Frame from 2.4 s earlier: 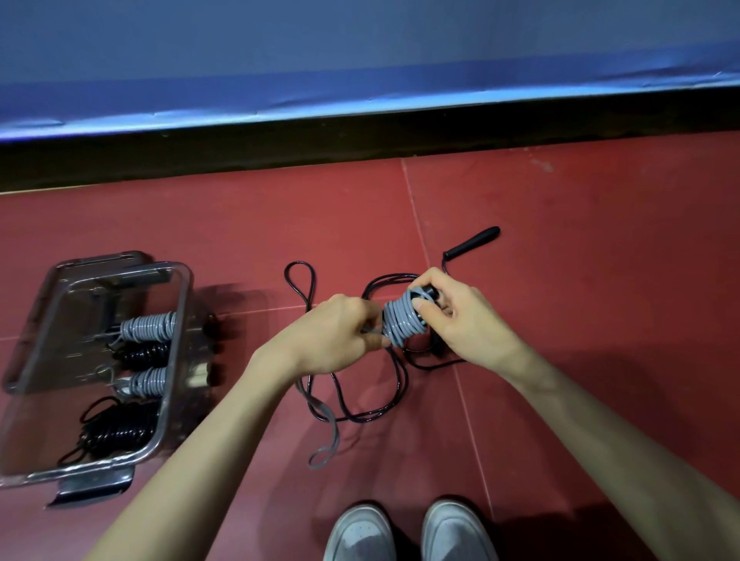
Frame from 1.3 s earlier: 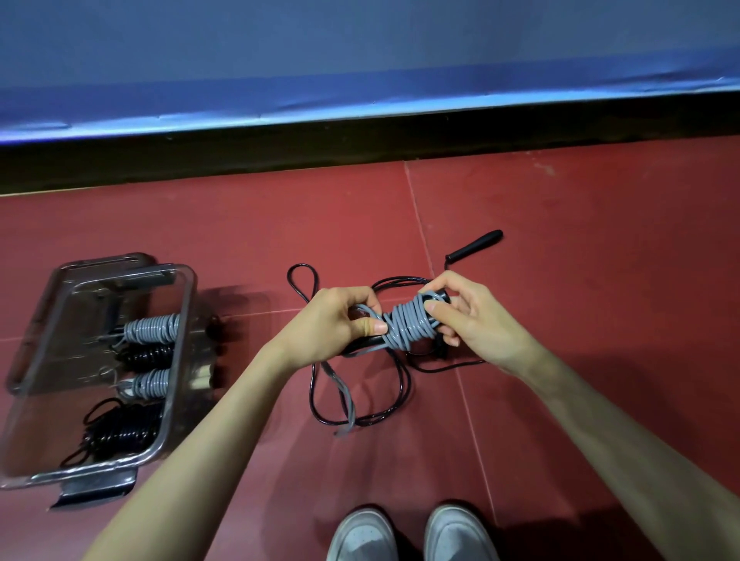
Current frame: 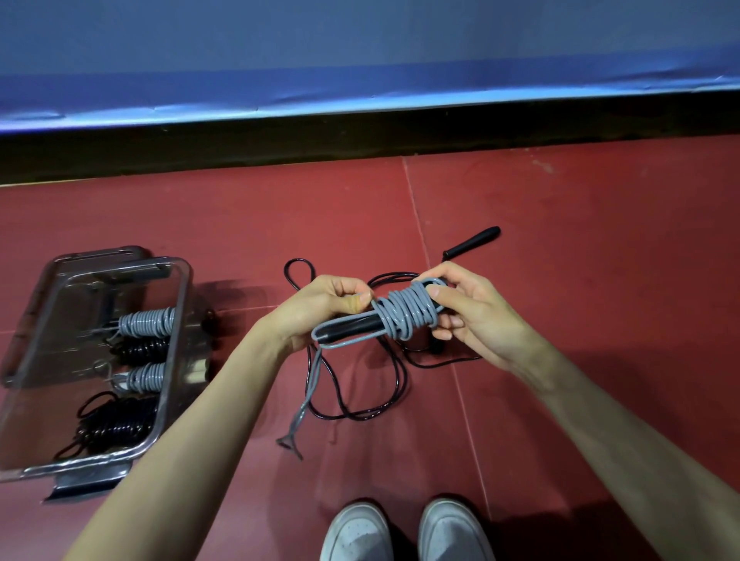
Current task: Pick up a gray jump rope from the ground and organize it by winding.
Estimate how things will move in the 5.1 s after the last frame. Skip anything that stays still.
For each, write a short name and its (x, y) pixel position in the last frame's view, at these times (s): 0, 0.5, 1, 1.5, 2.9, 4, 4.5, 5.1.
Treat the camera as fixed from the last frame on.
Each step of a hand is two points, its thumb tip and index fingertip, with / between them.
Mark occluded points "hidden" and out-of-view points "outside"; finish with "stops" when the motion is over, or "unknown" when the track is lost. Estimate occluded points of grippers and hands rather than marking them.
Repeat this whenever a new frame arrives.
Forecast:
gray jump rope with black handles: (393, 315) (402, 288) (412, 280) (419, 275) (412, 291) (422, 280) (416, 304) (404, 299)
left hand: (381, 300)/(370, 310) (374, 270)/(375, 283) (379, 281)/(385, 307) (383, 291)/(377, 291) (374, 275)/(372, 295) (387, 306)/(370, 311) (384, 308)/(373, 306) (360, 282)/(371, 282)
right hand: (424, 290)/(414, 290) (436, 279)/(430, 281) (449, 277)/(441, 276) (454, 265)/(454, 262) (451, 282)/(442, 281) (460, 269)/(458, 262) (453, 282)/(442, 279) (441, 296)/(430, 291)

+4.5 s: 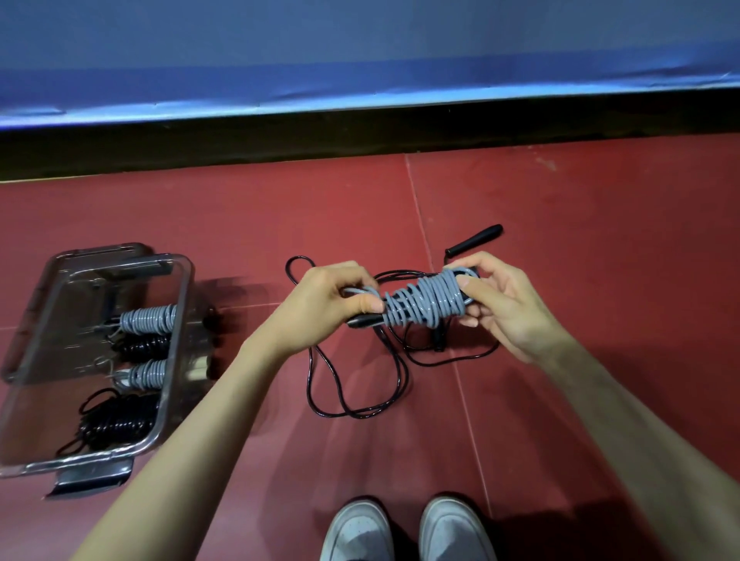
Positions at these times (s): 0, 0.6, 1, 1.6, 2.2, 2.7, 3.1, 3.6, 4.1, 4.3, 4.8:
gray jump rope with black handles: (419, 302) (406, 296) (399, 294) (401, 284) (394, 313) (401, 330) (405, 331) (398, 334) (398, 339) (400, 336) (386, 333)
left hand: (386, 305)/(375, 303) (362, 279)/(374, 279) (344, 264)/(366, 293) (354, 253)/(366, 285) (348, 277)/(345, 303) (365, 291)/(372, 318) (363, 308)/(362, 279) (365, 302)/(352, 300) (367, 317)/(350, 324) (369, 316)/(353, 323) (362, 319)/(339, 305)
right hand: (455, 280)/(445, 276) (444, 293)/(433, 288) (437, 293)/(430, 298) (443, 287)/(439, 271) (416, 342)/(390, 276) (400, 358)/(383, 302) (395, 364)/(389, 302) (384, 364)/(383, 302) (393, 372)/(385, 310) (401, 365)/(390, 301) (391, 364)/(369, 299)

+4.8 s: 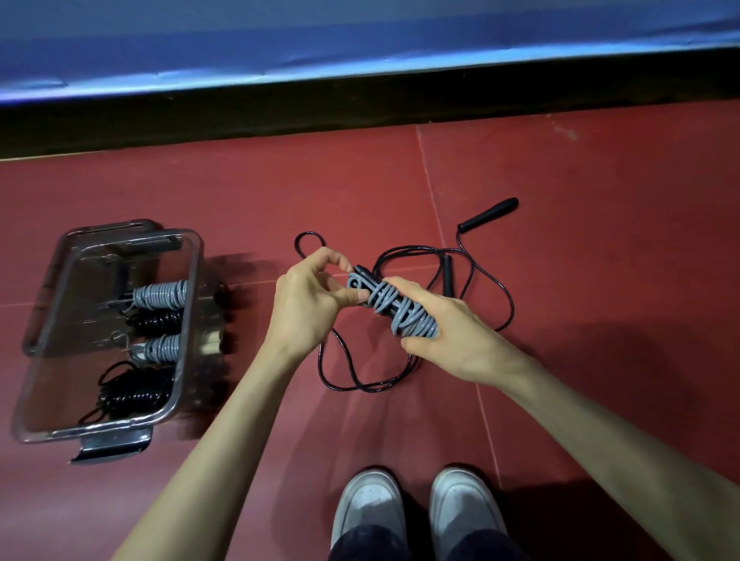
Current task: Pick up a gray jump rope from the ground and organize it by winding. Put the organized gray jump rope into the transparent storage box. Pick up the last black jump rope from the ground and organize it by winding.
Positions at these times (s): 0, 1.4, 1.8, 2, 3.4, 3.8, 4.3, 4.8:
gray jump rope with black handles: (398, 308) (362, 312) (303, 293) (262, 289) (154, 321) stops
left hand: (374, 292)/(350, 278) (300, 281)/(297, 285) (213, 297)/(201, 295) (176, 324)/(168, 281) (122, 326)/(130, 311) (119, 314)/(116, 296) (269, 289)/(277, 292) (384, 328)/(379, 320)
right hand: (404, 338)/(381, 272) (362, 349)/(347, 283) (307, 331)/(315, 301) (260, 327)/(269, 297) (219, 351)/(167, 340) (217, 345)/(177, 324) (386, 288)/(375, 287) (473, 321)/(460, 306)

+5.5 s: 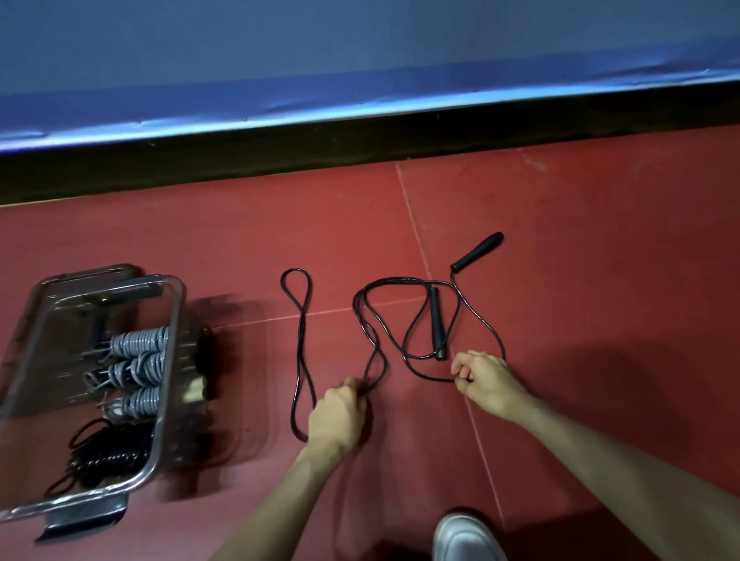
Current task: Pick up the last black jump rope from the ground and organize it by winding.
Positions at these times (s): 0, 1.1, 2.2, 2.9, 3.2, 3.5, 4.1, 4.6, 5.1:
black jump rope: (379, 342) (388, 355) (342, 343) (331, 343) (323, 343) (314, 345) (319, 334) (333, 162) hidden
left hand: (361, 394)/(357, 389) (345, 377)/(341, 352) (274, 371)/(278, 359) (373, 393)/(377, 383) (315, 390)/(321, 372) (291, 392)/(295, 376) (318, 364)/(303, 353) outside/(308, 31) unknown
right hand: (458, 379)/(451, 375) (484, 359)/(490, 346) (451, 340)/(460, 327) (459, 317)/(469, 302) (456, 328)/(451, 304) (450, 336)/(439, 312) (431, 340)/(435, 330) (484, 73)/(509, 70) unknown

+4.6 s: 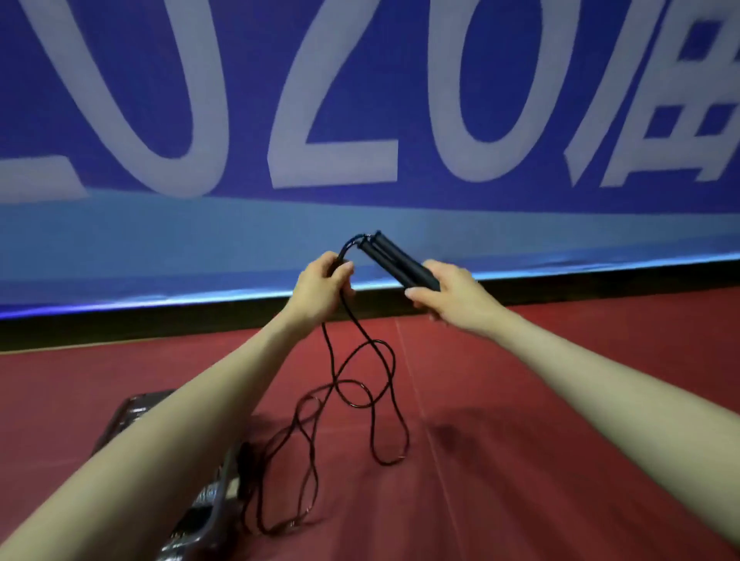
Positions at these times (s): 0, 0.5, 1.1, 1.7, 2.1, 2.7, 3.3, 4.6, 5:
black jump rope: (353, 318) (357, 73) (354, 166) (403, 150) (479, 160) (443, 209) (384, 241) (344, 199) (343, 210)
left hand: (348, 267)/(348, 277) (323, 200)/(334, 198) (325, 141)/(335, 121) (357, 214)/(365, 248) (434, 260)/(422, 298) (365, 216)/(365, 204) (363, 184)/(362, 214) (287, 156)/(300, 190) (279, 169)/(293, 193)
right hand: (408, 292)/(415, 291) (457, 91)/(456, 101) (388, 225)/(395, 227) (448, 150)/(449, 159) (496, 156)/(489, 164) (457, 206)/(465, 216) (405, 264)/(389, 249) (381, 173)/(375, 191) (374, 187)/(380, 217)

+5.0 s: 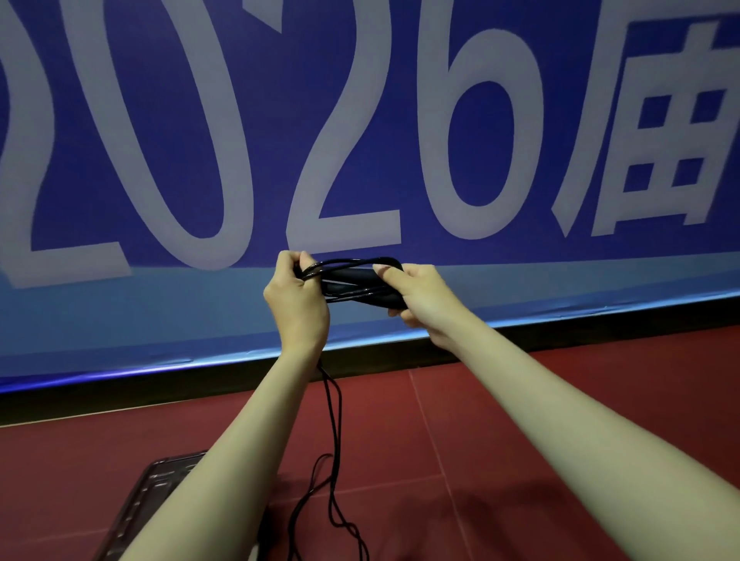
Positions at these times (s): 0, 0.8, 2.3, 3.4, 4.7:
black jump rope: (353, 285) (387, 305) (382, 311) (371, 263) (370, 232)
left hand: (301, 256)/(312, 274) (357, 290)/(357, 327) (371, 286)/(364, 285) (386, 231)/(388, 239) (381, 212)/(377, 229)
right hand: (377, 266)/(383, 289) (411, 267)/(423, 279) (392, 284)/(396, 294) (400, 255)/(394, 245) (398, 213)/(389, 214)

